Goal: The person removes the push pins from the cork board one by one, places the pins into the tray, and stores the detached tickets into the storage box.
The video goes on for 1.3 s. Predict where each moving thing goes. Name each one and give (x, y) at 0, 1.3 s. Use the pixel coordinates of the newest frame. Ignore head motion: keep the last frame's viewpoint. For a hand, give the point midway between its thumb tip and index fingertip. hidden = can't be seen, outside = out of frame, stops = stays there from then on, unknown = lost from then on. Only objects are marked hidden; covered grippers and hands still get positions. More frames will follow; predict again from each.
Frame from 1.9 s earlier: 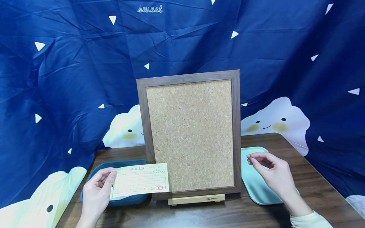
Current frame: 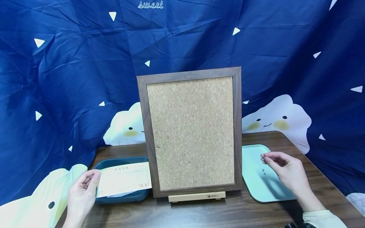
small push pin: (262, 156) (265, 165)
right hand: (268, 157) (269, 165)

